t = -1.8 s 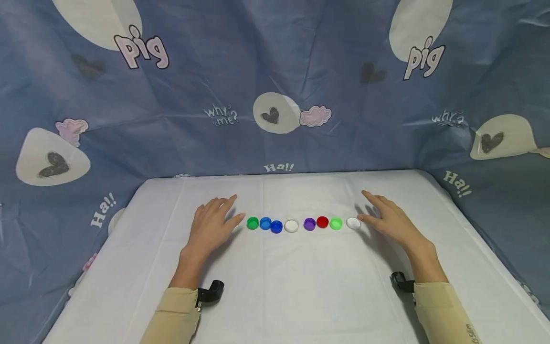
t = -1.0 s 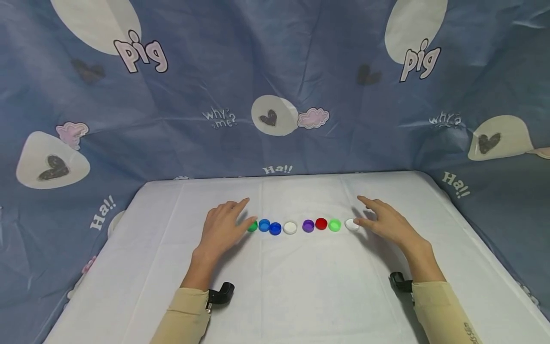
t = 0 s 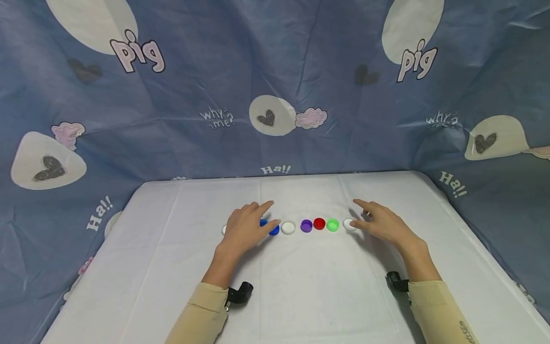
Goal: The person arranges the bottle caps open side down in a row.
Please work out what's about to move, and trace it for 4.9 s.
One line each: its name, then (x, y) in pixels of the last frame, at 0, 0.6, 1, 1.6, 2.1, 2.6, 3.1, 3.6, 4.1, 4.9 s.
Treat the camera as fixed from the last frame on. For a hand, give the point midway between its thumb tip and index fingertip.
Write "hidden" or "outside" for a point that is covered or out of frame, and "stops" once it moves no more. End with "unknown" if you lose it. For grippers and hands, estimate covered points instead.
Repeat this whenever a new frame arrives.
left hand: (270, 212) (284, 214) (295, 216) (312, 218) (322, 218) (330, 219) (339, 222) (342, 221) stops
right hand: (347, 211) (346, 214) (348, 215) (351, 217) (350, 219) (350, 221) (349, 222) (349, 222) (347, 223) (345, 224)

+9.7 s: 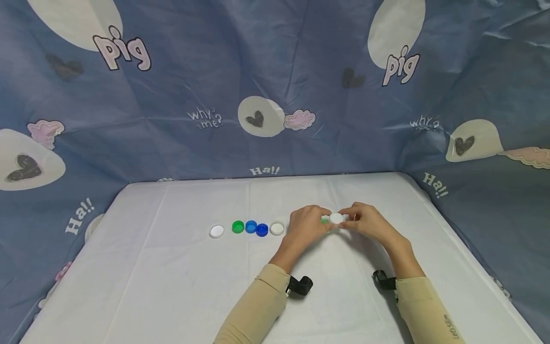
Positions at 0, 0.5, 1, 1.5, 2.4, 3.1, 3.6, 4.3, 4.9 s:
left hand: (329, 219) (329, 224) (328, 225) (327, 224) (317, 223) (312, 227) (312, 219) (316, 215) (314, 213)
right hand: (334, 219) (333, 223) (334, 224) (334, 224) (320, 223) (317, 227) (316, 219) (319, 216) (318, 212)

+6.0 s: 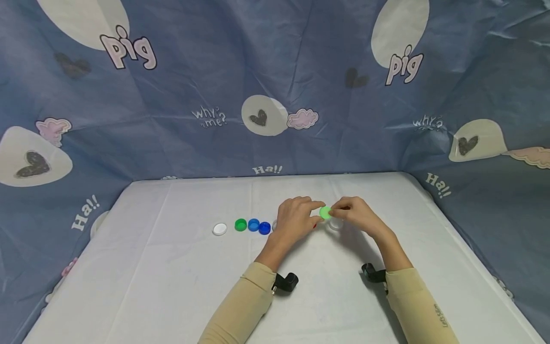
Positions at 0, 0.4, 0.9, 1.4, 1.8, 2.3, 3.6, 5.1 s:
light green bottle cap: (325, 212) (325, 213) (323, 212) (322, 213) (321, 215) (322, 219) (322, 222) (322, 224)
left hand: (318, 212) (319, 213) (316, 213) (315, 214) (314, 215) (316, 220) (312, 221) (303, 223)
right hand: (323, 213) (324, 214) (319, 215) (319, 216) (318, 217) (320, 220) (319, 223) (307, 225)

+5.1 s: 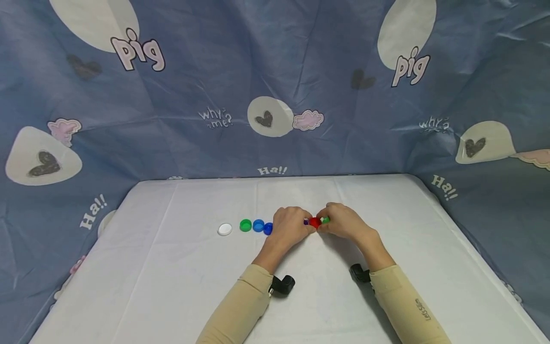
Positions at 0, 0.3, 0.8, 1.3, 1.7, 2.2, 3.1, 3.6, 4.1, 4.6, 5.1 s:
left hand: (308, 224) (307, 218) (308, 217) (308, 216) (307, 214) (309, 216) (311, 212) (309, 214) (308, 217) (308, 222) (308, 225)
right hand: (312, 226) (309, 221) (312, 220) (312, 219) (313, 214) (313, 216) (314, 215) (312, 215) (312, 217) (311, 223) (311, 225)

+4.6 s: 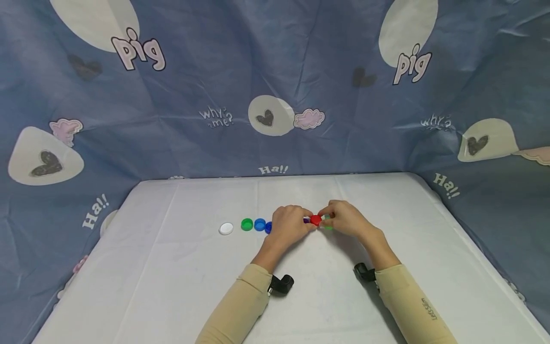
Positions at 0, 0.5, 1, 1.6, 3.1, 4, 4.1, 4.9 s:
left hand: (309, 221) (309, 224) (309, 223) (299, 223) (294, 220) stops
right hand: (312, 222) (312, 224) (312, 224) (304, 223) (295, 222) (294, 218) stops

